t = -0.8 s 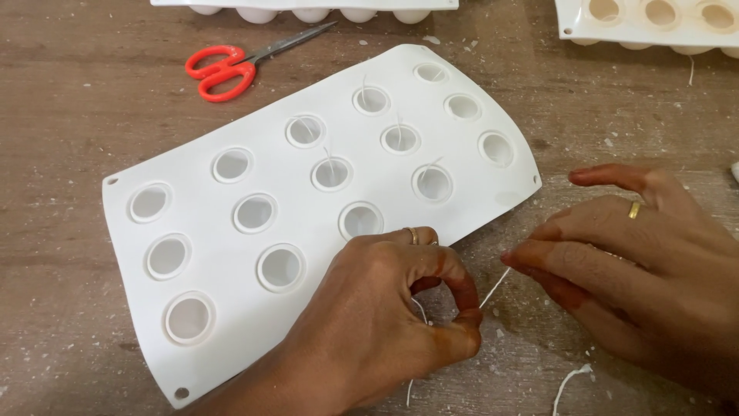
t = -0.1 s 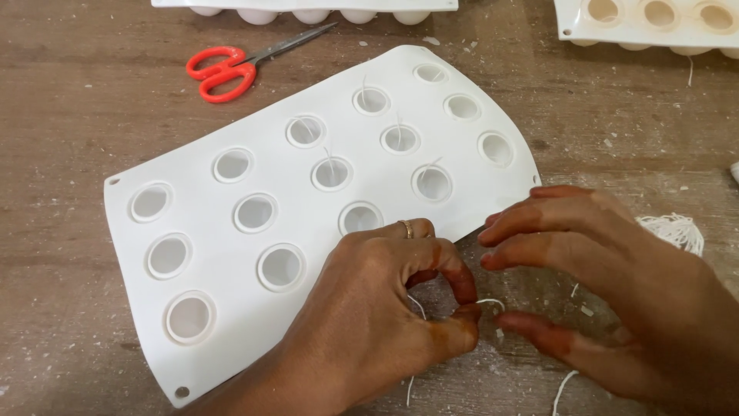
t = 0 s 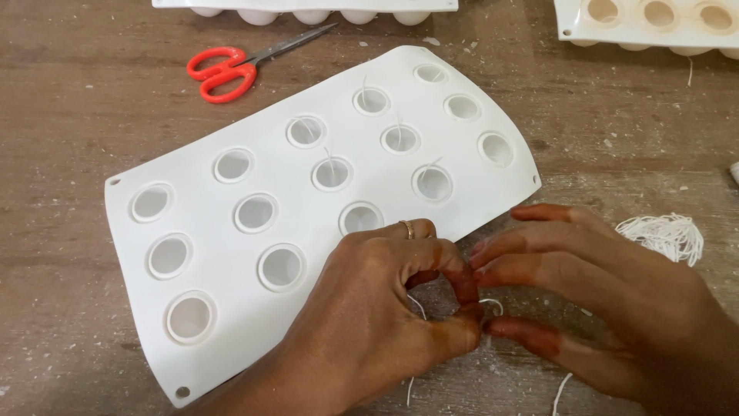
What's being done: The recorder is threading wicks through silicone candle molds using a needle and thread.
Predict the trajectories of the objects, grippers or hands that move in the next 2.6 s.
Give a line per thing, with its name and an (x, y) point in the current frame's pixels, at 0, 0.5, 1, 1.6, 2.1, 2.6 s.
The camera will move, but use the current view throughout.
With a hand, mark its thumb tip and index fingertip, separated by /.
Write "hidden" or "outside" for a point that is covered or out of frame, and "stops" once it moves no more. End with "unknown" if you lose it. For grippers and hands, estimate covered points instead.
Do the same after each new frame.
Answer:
short white wick thread: (488, 302) (418, 304) (499, 274) (500, 274) (501, 274) (496, 258)
left hand: (468, 336)/(460, 309) (466, 320)/(472, 291) (450, 283)/(439, 207) (487, 288)/(465, 234) (485, 299)/(489, 283) (476, 281)/(476, 278)
right hand: (498, 343)/(486, 270) (511, 323)/(504, 293) (517, 292)/(510, 268) (499, 310)/(491, 284) (524, 281)/(511, 266) (527, 259)/(520, 247)

